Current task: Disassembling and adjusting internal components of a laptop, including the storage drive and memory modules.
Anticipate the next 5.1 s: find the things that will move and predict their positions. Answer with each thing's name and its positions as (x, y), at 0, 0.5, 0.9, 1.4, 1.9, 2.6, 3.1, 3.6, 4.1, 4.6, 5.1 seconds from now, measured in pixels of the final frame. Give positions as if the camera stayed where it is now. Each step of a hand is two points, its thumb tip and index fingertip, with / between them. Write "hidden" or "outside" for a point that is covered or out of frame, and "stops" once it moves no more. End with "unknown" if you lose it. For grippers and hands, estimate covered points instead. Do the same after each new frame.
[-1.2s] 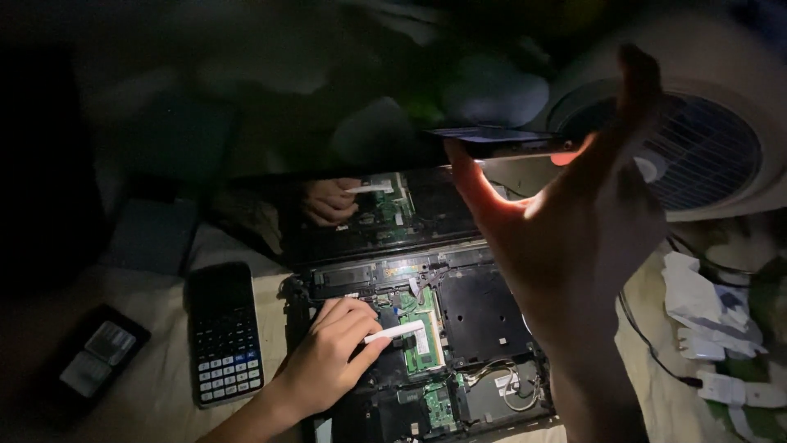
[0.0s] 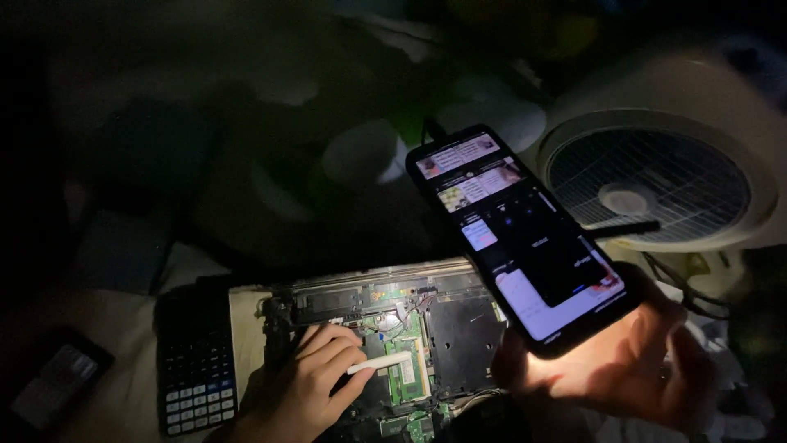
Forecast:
black smartphone: hidden (477, 243) (474, 226) (490, 211) (485, 173) (490, 189) hidden hidden hidden hidden hidden
white screwdriver: (379, 362) (377, 362) (378, 357) (380, 362) (381, 371) (389, 382) (453, 379) (471, 388) (475, 384) (495, 412) (483, 417)
left hand: (371, 373)/(365, 368) (370, 376)/(365, 370) (369, 372)/(366, 365) (373, 374)/(369, 369) (374, 383)/(370, 377) (373, 389)/(374, 387) (378, 400)/(376, 397) (382, 401)/(381, 399) stops

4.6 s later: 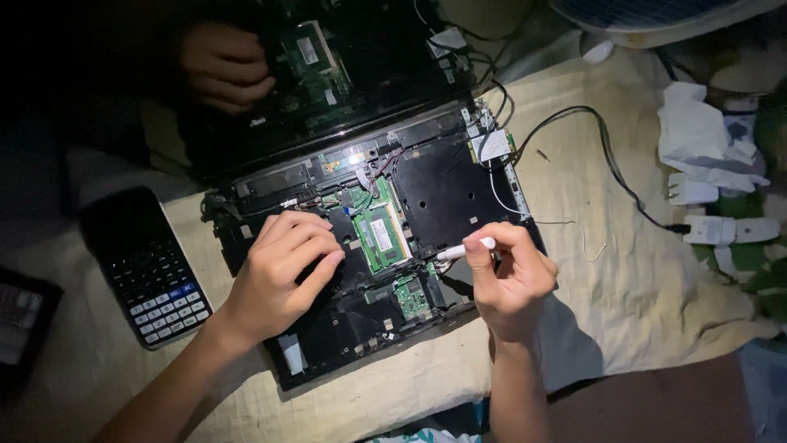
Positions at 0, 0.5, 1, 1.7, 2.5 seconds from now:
white screwdriver: (464, 249) (452, 255) (442, 266) (432, 264) (347, 148)
left hand: (340, 258)/(339, 255) (340, 259)/(341, 256) (338, 259)/(338, 254) (339, 260)/(339, 257) (308, 236)/(291, 192)
right hand: (469, 237)/(475, 241) (447, 248)/(457, 249) (436, 265)/(430, 255) (416, 268)/(420, 266) (325, 143)/(332, 152)

